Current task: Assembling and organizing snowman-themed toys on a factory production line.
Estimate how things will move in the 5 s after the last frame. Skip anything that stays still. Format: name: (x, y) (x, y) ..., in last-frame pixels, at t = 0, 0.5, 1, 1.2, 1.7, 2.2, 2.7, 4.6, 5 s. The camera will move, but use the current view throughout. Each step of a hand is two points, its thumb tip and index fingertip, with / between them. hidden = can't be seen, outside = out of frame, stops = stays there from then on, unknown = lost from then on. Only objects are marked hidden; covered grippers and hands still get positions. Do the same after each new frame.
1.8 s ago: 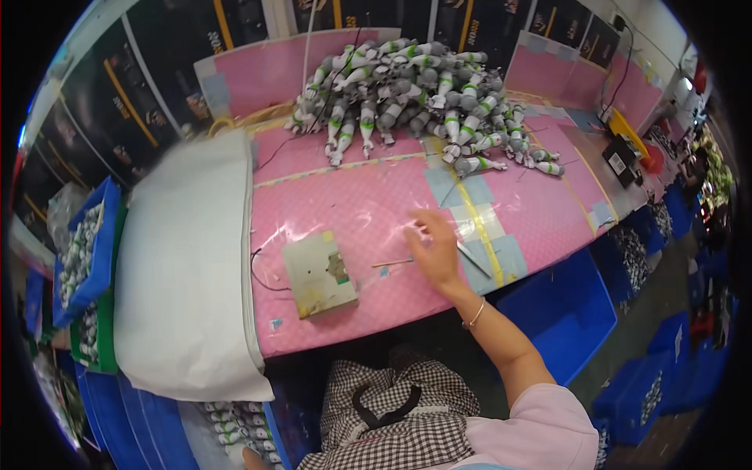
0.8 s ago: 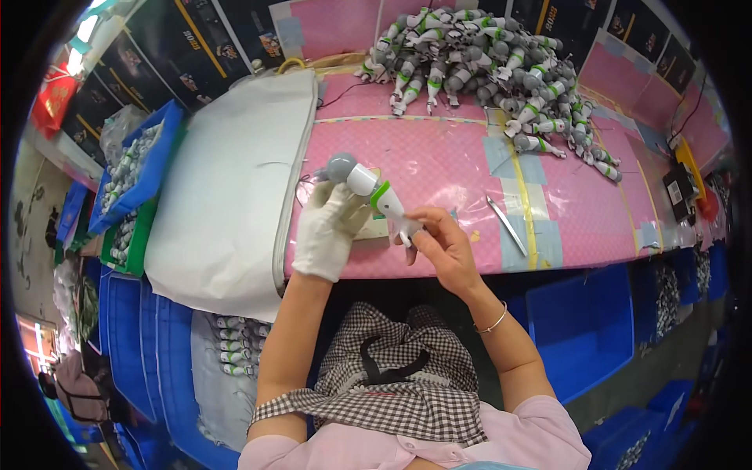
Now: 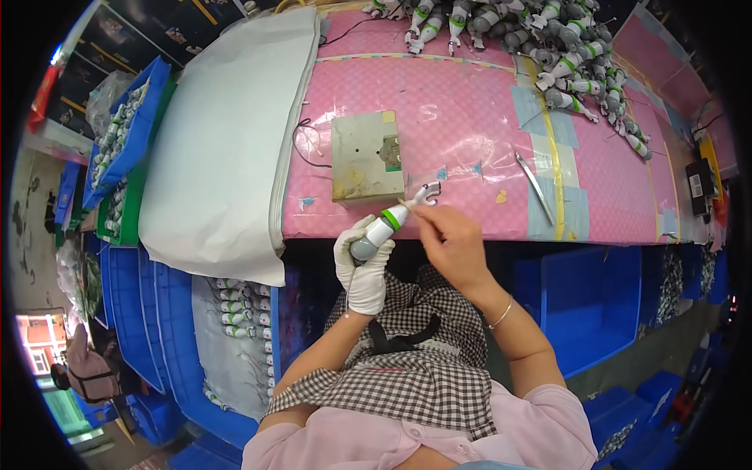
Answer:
right hand: (424, 215)/(419, 204) (416, 230)/(411, 217) (417, 229)/(412, 216) (418, 226)/(414, 214) (418, 221)/(414, 209) (427, 212)/(425, 204) (429, 212)/(426, 205) (417, 225)/(414, 217) (414, 228)/(413, 223)

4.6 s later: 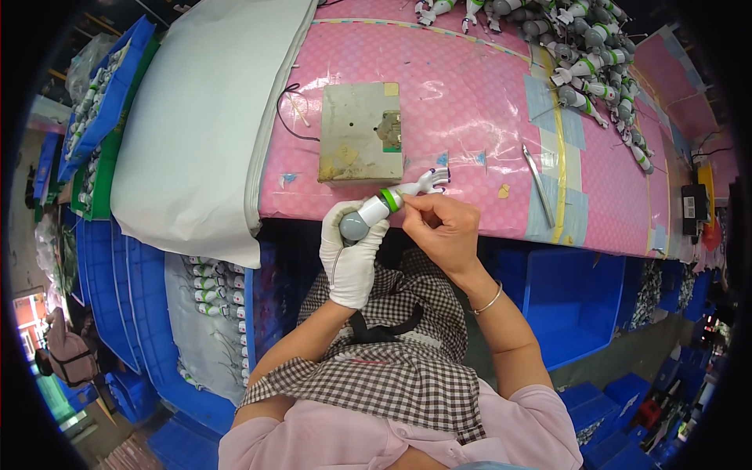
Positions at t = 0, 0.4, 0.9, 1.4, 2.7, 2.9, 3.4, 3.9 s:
thin wooden stick: (402, 197) (400, 205) (400, 209) hidden (374, 219) (372, 219) (373, 217) (403, 209)

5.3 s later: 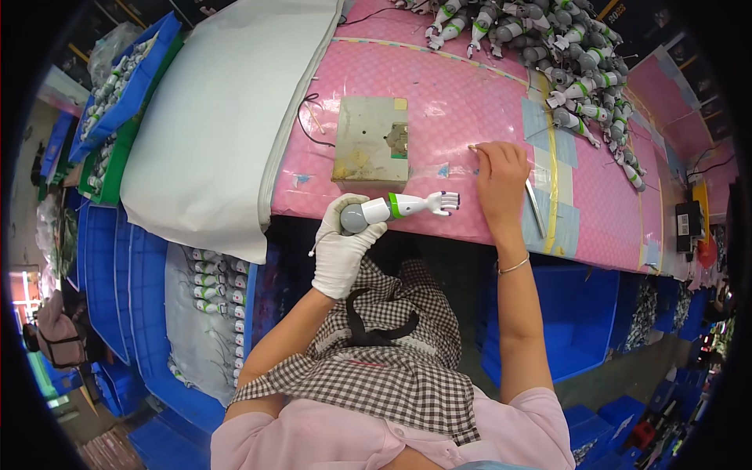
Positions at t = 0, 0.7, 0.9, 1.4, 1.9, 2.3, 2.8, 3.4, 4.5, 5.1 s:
white and green toy arm: (394, 207) (364, 213) (370, 205) (388, 206) (390, 210) (392, 213) (392, 209) (394, 212) stops
thin wooden stick: (475, 148) (487, 158) (487, 158) (465, 167) (399, 204) (403, 213) (411, 210) (408, 218) (404, 220) (383, 226)
left hand: (383, 227)/(364, 202) (346, 183)/(322, 168) (345, 182)/(326, 161) (376, 212)/(364, 200) (380, 224)/(367, 208) (379, 224)/(366, 209) (384, 226)/(369, 209) (383, 225)/(367, 209) (389, 231)/(372, 212) (384, 231)/(372, 209)
right hand: (487, 152)/(485, 145) (394, 243)/(388, 218) (400, 234)/(398, 220) (464, 170)/(467, 166) (405, 221)/(403, 209) (408, 228)/(405, 218) (424, 214)/(423, 205) (415, 226)/(414, 213) (410, 230)/(409, 223) (387, 236)/(389, 233)

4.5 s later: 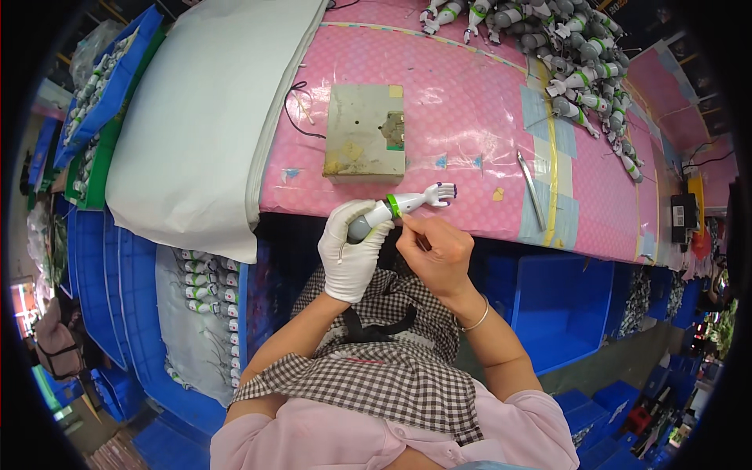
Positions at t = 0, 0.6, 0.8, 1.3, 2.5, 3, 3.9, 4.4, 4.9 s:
white and green toy arm: (392, 207) (396, 205) (392, 205) (363, 197) (366, 231) (374, 232) (349, 198) (212, 324) hidden
thin wooden stick: (402, 215) (380, 220) (438, 195) (486, 153) stops
left hand: (385, 224)/(367, 205) (380, 225)/(367, 202) (384, 221)/(365, 200) (344, 212)/(320, 164) (345, 193)/(387, 202) (391, 216)/(393, 219) (357, 187)/(361, 182) (191, 321)/(197, 322) (197, 315)/(197, 322)
right hand: (408, 224)/(407, 217) (383, 231)/(386, 228) (438, 195)/(441, 195) (454, 221)/(415, 195) (438, 156)/(420, 158) (422, 137)/(413, 137) (440, 121)/(431, 123) (466, 148)/(467, 134) (444, 164)/(442, 157)

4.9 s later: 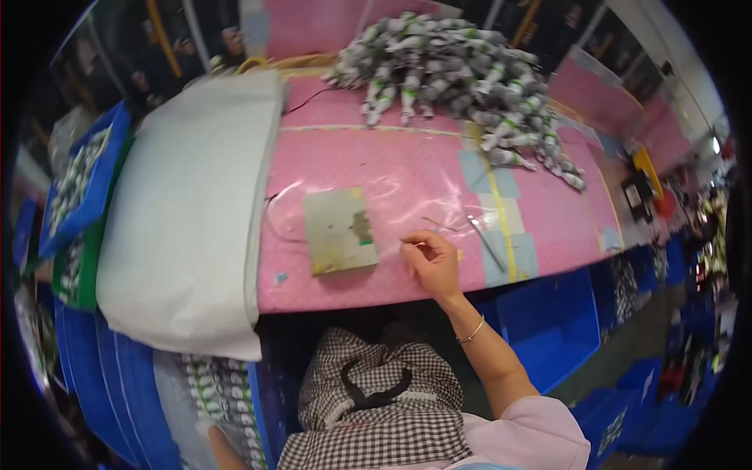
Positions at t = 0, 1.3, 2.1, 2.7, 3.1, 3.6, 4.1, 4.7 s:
white and green toy arm: (510, 159) (353, 238) (349, 247) (354, 250) (335, 272) (335, 286) (350, 320) (343, 276)
left hand: (196, 414)/(196, 421) (329, 230)/(350, 210) (324, 234)/(344, 228) (353, 243)/(365, 233) (312, 247)/(353, 245) (301, 257)/(362, 251) (358, 295)/(384, 296) (363, 266)/(367, 262)
right hand: (412, 244)/(410, 238) (429, 295)/(401, 259) (396, 315)/(380, 284) (387, 316)/(380, 290) (355, 341)/(353, 320) (411, 218)/(399, 208) (403, 225)/(390, 225) (384, 229)/(387, 233)

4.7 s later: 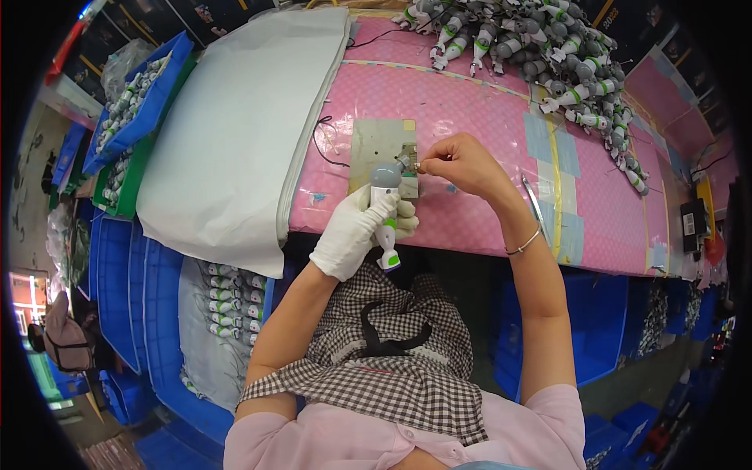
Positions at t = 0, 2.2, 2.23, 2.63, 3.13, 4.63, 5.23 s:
pile of toy arms: (535, 51) (535, 51) (535, 51) (535, 51) (544, 51) (546, 75) (539, 85)
left hand: (395, 194)/(402, 195) (358, 69)/(352, 56) (371, 65)/(365, 52) (428, 19)/(413, 6) (420, 15)/(413, 13) (432, 24)/(426, 23) (400, 4)/(395, 5)
right hand: (426, 166)/(430, 173) (460, 46)/(460, 40) (457, 36)/(458, 30) (424, 4)/(420, 8) (412, 6)/outside (429, 9)/(448, 13) (474, 48)/(494, 56)

